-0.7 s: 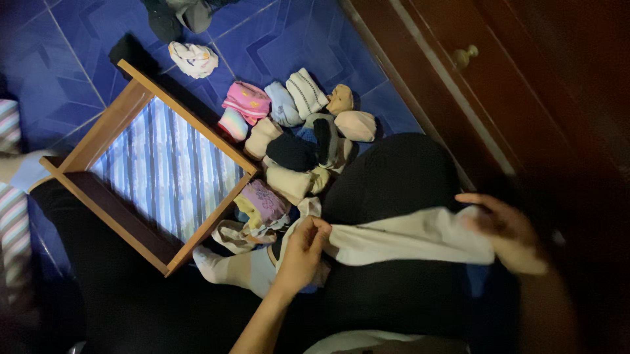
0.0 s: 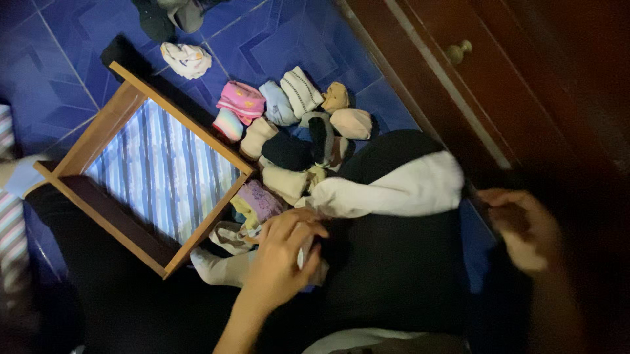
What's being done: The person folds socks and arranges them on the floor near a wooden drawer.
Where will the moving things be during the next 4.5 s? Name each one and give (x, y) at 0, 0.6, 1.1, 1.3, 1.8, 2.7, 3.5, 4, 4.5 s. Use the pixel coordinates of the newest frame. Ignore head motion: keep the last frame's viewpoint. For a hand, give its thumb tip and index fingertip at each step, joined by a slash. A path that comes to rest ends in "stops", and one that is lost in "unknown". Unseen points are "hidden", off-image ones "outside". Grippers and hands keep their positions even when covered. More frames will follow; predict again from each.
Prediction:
white ankle sock: (394, 193) (420, 206) (400, 203) (400, 203) (400, 203) (409, 225) (409, 226) (412, 228) (417, 232)
white ankle sock: (305, 251) (305, 226) (305, 211) (304, 216) (313, 252) (400, 197) (401, 196) (406, 196) (413, 200)
left hand: (314, 253)/(318, 233) (337, 212)/(328, 208) (321, 234)/(300, 215) (314, 242)/(300, 221) (282, 264)/(286, 212) (334, 206)/(321, 179) (336, 198)/(337, 202) (339, 206)/(330, 200) (358, 202)/(339, 183)
right hand: (495, 213)/(492, 202) (516, 186)/(529, 179) (475, 188)/(491, 171) (438, 209)/(456, 181) (345, 302)/(335, 243) (483, 201)/(474, 191) (458, 188)/(465, 182) (451, 192)/(461, 179) (451, 192)/(461, 184)

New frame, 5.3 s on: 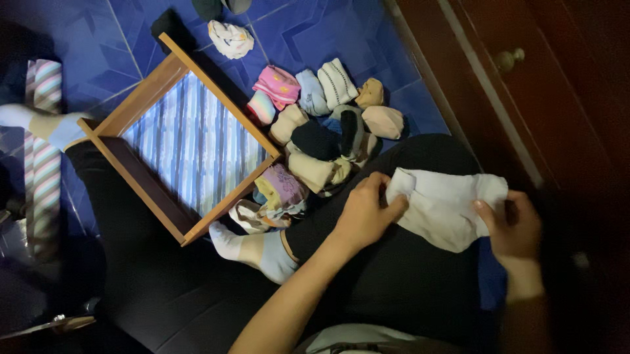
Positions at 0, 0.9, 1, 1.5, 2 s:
white ankle sock: (446, 205) (470, 211) (475, 212) (472, 214) (403, 204)
left hand: (405, 197)/(390, 182) (438, 206)/(425, 186) (445, 201)/(438, 183) (454, 213)/(435, 192) (385, 223)/(390, 220)
right hand: (476, 203)/(492, 195) (483, 217)/(502, 211) (484, 218)/(503, 210) (473, 227)/(486, 216) (404, 226)/(404, 207)

